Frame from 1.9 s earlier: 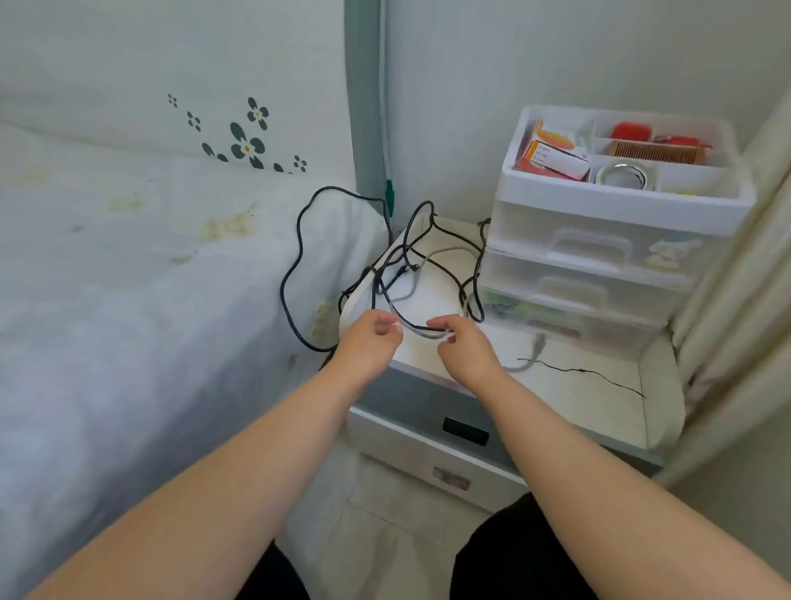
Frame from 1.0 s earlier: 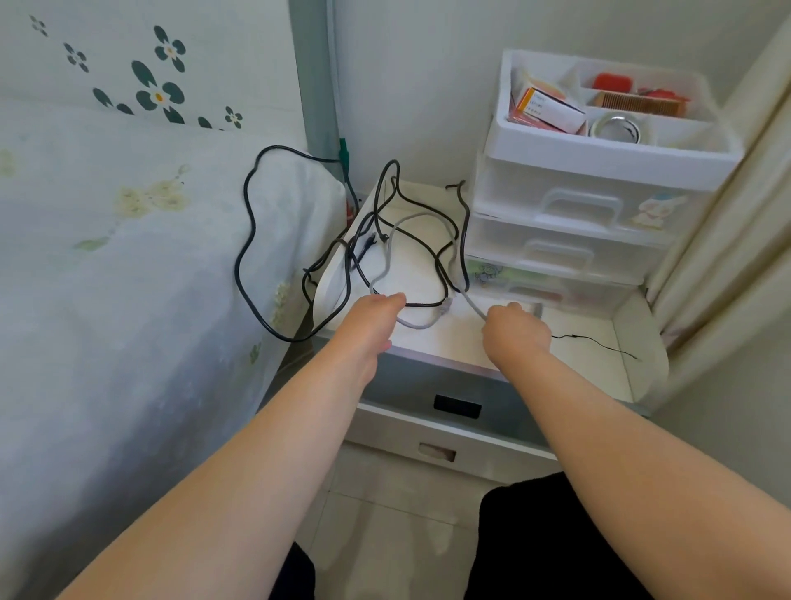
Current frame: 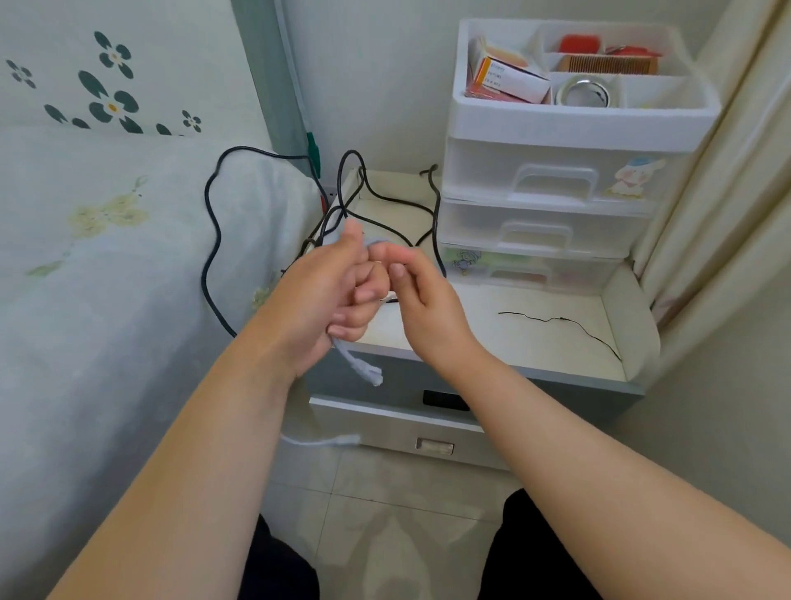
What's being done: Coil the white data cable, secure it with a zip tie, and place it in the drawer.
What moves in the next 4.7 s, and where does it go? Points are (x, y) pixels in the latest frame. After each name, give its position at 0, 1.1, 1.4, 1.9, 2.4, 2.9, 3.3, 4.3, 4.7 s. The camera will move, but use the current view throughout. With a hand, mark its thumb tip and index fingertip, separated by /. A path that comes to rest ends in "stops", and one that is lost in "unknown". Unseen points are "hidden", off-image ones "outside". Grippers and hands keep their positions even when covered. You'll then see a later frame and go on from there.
light grey-white data cable: (352, 309) (394, 332) (393, 303) (376, 267) (373, 291) (377, 283) (394, 310) (354, 279) (354, 269)
left hand: (363, 222)/(413, 262) (396, 276)/(389, 342) (405, 265)/(436, 320) (354, 221)/(400, 221) (386, 250)/(404, 246) (402, 291)/(398, 284) (404, 277)/(410, 322) (355, 236)/(353, 199) (391, 279)/(369, 213)
right hand: (396, 264)/(376, 268) (358, 335)/(383, 337) (415, 264)/(426, 280) (382, 314)/(370, 306) (376, 365)/(353, 345) (398, 341)/(399, 322) (422, 287)/(431, 284) (364, 367)/(346, 331) (376, 362)/(361, 358)

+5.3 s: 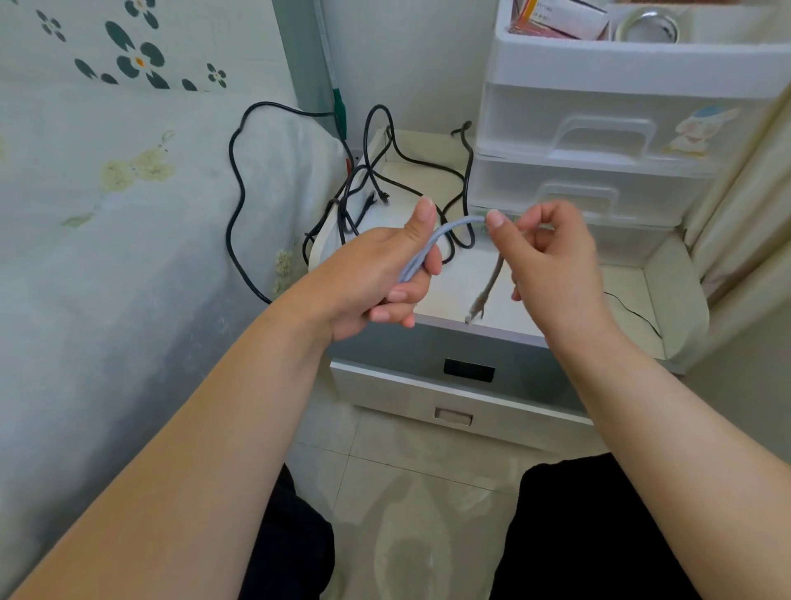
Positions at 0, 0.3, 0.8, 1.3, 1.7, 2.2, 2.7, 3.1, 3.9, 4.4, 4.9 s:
light grey-white data cable: (433, 245) (436, 264) (414, 263) (419, 240) (434, 270) (433, 246) (418, 290) (404, 312) (454, 310) (496, 311) (522, 297)
left hand: (434, 197)/(438, 275) (414, 181)/(426, 249) (418, 190)/(459, 236) (416, 194)/(437, 234) (441, 218)/(455, 246) (437, 200)/(461, 219) (363, 203)/(418, 268) (324, 214)/(420, 284) (463, 228)/(473, 294) (475, 236)/(488, 262) (512, 254)/(552, 298)
right hand: (495, 209)/(507, 227) (460, 234)/(447, 261) (427, 281)/(413, 267) (414, 296)/(405, 276) (404, 321)/(412, 255) (399, 254)/(391, 239) (433, 274)/(421, 297) (428, 247)/(408, 283) (475, 243)/(451, 279) (483, 231)/(487, 266) (541, 235)/(519, 270)

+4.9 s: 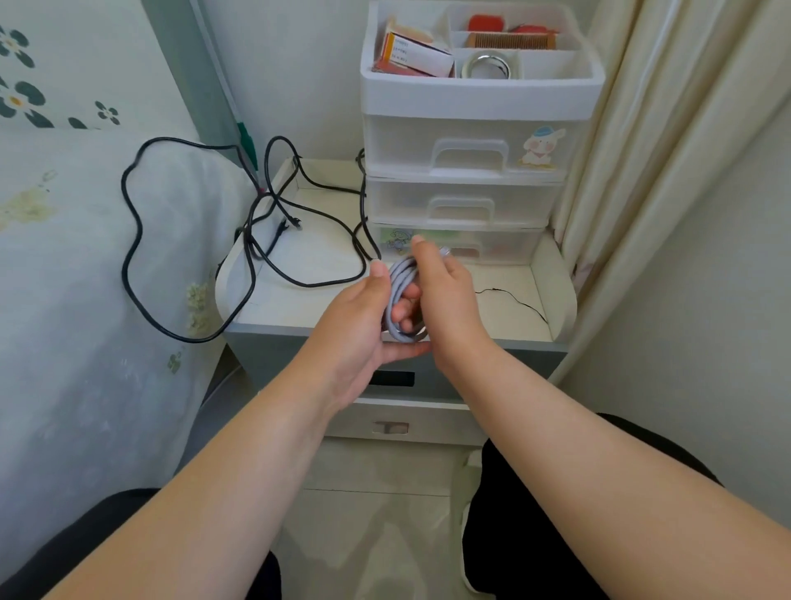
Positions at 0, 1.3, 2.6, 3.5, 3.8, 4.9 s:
light grey-white data cable: (403, 297) (389, 271) (385, 263) (386, 233) (383, 241) (359, 337)
white twist tie: hidden hidden (499, 209) (386, 258) (390, 252) (351, 295)
left hand: (386, 259)/(424, 295) (375, 251)/(388, 282) (369, 245)/(384, 274) (364, 229)/(386, 255) (358, 232)/(373, 244) (347, 281)/(348, 318)
right hand: (413, 241)/(400, 274) (516, 289)/(512, 287) (503, 218)/(499, 219) (388, 247)/(378, 256) (377, 249)/(373, 264) (340, 302)/(364, 297)

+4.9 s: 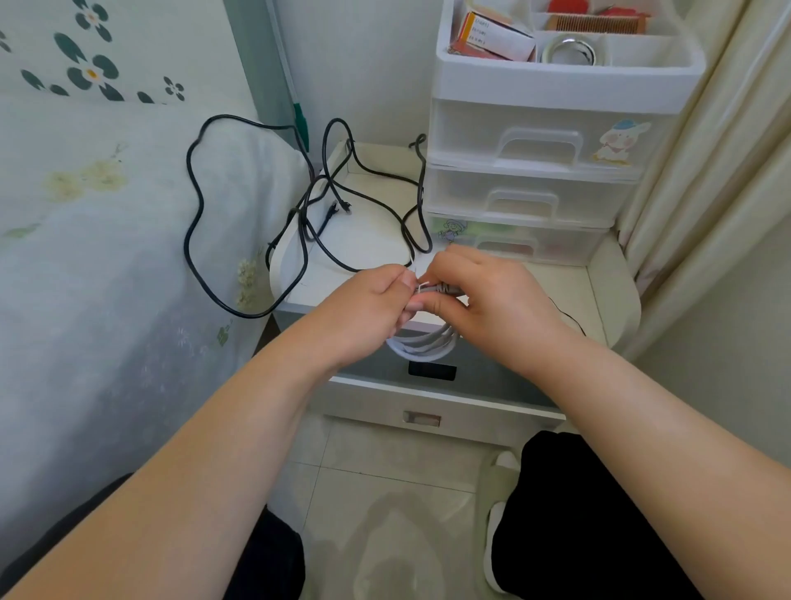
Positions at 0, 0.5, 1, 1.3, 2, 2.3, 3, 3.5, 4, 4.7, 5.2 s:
light grey-white data cable: (423, 328) (421, 339) (403, 343) (385, 371) (378, 397) (393, 405) (417, 362) (391, 282) (373, 242) (390, 250) (402, 259)
white twist tie: (418, 285) (424, 288) (419, 306) (405, 340) hidden hidden hidden hidden hidden (423, 256) (436, 254)
left hand: (413, 270)/(413, 307) (425, 310)/(427, 324) (411, 314)/(413, 334) (399, 348)/(388, 365) (392, 381)/(390, 387) (406, 372)/(409, 395) (406, 328)/(430, 338) (409, 296)/(411, 267) (308, 205)/(386, 215) (388, 256)/(396, 257) (397, 282)/(390, 267)
right hand: (408, 291)/(429, 287) (417, 289)/(429, 295) (413, 313)/(419, 292) (397, 339)/(410, 330) (401, 351)/(405, 355) (416, 357)/(425, 363) (414, 318)/(436, 325) (405, 256)/(423, 270) (412, 239)/(419, 276) (431, 244)/(455, 265) (450, 239)/(469, 266)

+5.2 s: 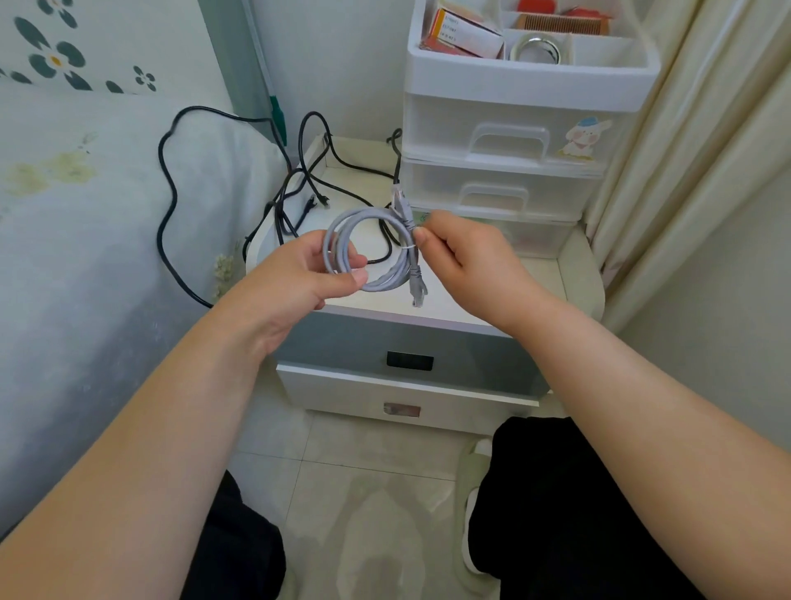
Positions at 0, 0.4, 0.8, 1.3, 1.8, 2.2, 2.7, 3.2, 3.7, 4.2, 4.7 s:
light grey-white data cable: (373, 250) (390, 248) (388, 258) (411, 264) (407, 269) (409, 249) (404, 227) (378, 208) (385, 208) (389, 192) (469, 169)
white twist tie: (407, 245) (415, 247) (423, 249) (434, 259) (435, 257) (438, 237) (432, 203) (393, 173) (400, 172) (404, 171) hidden
left hand: (369, 272)/(362, 258) (375, 276)/(385, 261) (370, 254)/(386, 218) (379, 260)/(406, 256) (403, 284)/(403, 249) (398, 252)/(399, 246) (393, 233)/(395, 227) (367, 202)/(376, 208) (364, 196)/(381, 204) (369, 191)/(399, 203) (376, 177)/(408, 200)
right hand: (419, 230)/(438, 256) (435, 226)/(450, 259) (431, 236)/(448, 268) (440, 247)/(458, 271) (442, 247)/(458, 264) (443, 218)/(454, 246) (489, 148)/(472, 186) (489, 190)/(481, 210) (482, 160)/(499, 176) (393, 244)/(384, 221) (477, 174)/(473, 161)

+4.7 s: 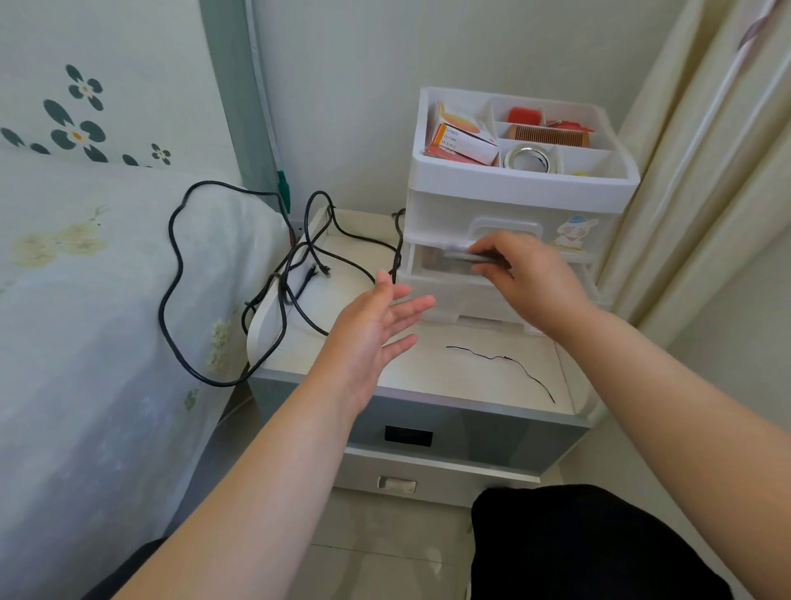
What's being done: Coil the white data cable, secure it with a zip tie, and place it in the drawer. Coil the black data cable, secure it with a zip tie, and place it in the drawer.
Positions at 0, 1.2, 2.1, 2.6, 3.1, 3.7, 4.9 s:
light grey-white data cable: (470, 257) (454, 271) hidden hidden hidden hidden hidden
translucent plastic drawer: (492, 301) (499, 302) (491, 268) stops
black data cable: (290, 264) (290, 264) (290, 264) (290, 264) (290, 263) (291, 266) (307, 308)
left hand: (385, 270)/(414, 288) (385, 271)/(414, 290) (352, 269)/(388, 292) (330, 270)/(362, 287) (314, 266)/(349, 281) (316, 270)/(350, 287) (354, 366)/(354, 380)
right hand: (478, 263)/(474, 250) (456, 299)/(465, 286) (467, 255)/(495, 232) (380, 279)/(411, 288) (354, 279)/(360, 294) (403, 267)/(418, 287) (378, 288)/(375, 278)

